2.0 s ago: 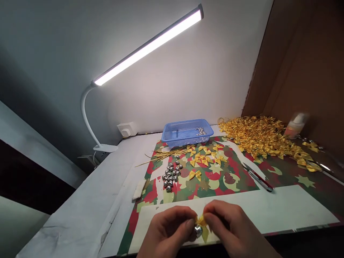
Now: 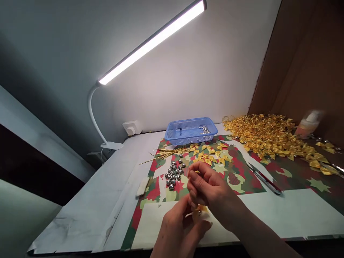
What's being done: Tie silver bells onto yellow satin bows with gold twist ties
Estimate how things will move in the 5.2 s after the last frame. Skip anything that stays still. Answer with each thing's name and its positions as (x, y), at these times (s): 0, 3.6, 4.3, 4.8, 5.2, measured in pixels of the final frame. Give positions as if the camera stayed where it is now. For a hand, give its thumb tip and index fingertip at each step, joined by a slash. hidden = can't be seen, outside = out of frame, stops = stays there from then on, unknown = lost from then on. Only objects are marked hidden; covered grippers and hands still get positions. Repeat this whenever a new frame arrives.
yellow satin bow with silver bell: (201, 210) (195, 205) stops
gold twist tie: hidden (199, 226) (197, 237) (195, 239) (200, 235)
left hand: (202, 220)/(203, 215) (205, 224)/(203, 249) unknown
right hand: (188, 171)/(190, 180) (207, 223)/(191, 211) (203, 229)/(191, 217) (200, 232)/(190, 220) (207, 235)/(198, 222)

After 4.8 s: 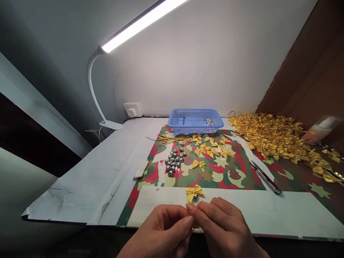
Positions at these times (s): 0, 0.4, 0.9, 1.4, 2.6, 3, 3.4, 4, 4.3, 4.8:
gold twist tie: (193, 224) (199, 221) (199, 218) (194, 224) (195, 222) stops
left hand: (200, 212)/(196, 237) (203, 225)/(197, 233) (205, 225)/(200, 238) (199, 222)/(195, 224) (194, 221)/(196, 236) (191, 221)/(191, 243) (193, 227)/(194, 240) (196, 222)/(196, 233) (199, 223)/(197, 234) (196, 219)/(196, 236)
right hand: (198, 218)/(189, 206) (206, 222)/(197, 209) (203, 213)/(200, 218) (203, 220)/(190, 222) (197, 220)/(199, 228) (200, 222)/(197, 227) (201, 218)/(201, 232) (203, 217)/(201, 232) (205, 218)/(202, 232) (203, 220)/(203, 232)

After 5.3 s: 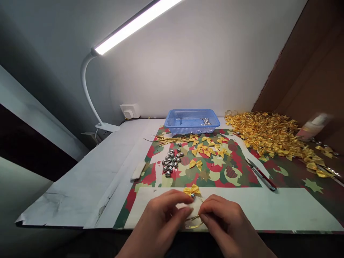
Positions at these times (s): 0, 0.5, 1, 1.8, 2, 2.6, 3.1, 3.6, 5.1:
yellow satin bow with silver bell: (192, 191) (194, 193) (195, 195) (207, 197) (207, 197) (209, 205) (209, 205) (208, 206) (201, 209)
gold twist tie: (193, 221) (198, 221) (200, 212) (203, 212) (205, 211) (211, 211) (211, 212) (210, 212) (205, 218)
left hand: (191, 204)/(195, 208) (186, 190)/(189, 194) (187, 197)/(192, 198) (201, 196)/(204, 201) (203, 198)/(205, 198) (207, 203)/(211, 204) (210, 205)/(209, 204) (212, 206)/(209, 204) (204, 210)/(204, 211)
right hand: (203, 215)/(202, 227) (207, 213)/(208, 225) (209, 206)/(208, 218) (211, 207)/(211, 218) (214, 209)/(212, 219) (219, 203)/(212, 209) (217, 203)/(213, 211) (216, 204)/(210, 210) (219, 210)/(211, 209)

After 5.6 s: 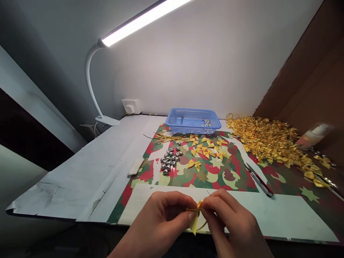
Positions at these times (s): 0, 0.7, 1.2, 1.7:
left hand: (203, 215)/(203, 216) (200, 210)/(199, 209) (197, 211)/(193, 210) (196, 214)/(193, 210)
right hand: (208, 207)/(202, 217) (213, 205)/(200, 203) (210, 218)/(203, 225) (216, 217)/(206, 214)

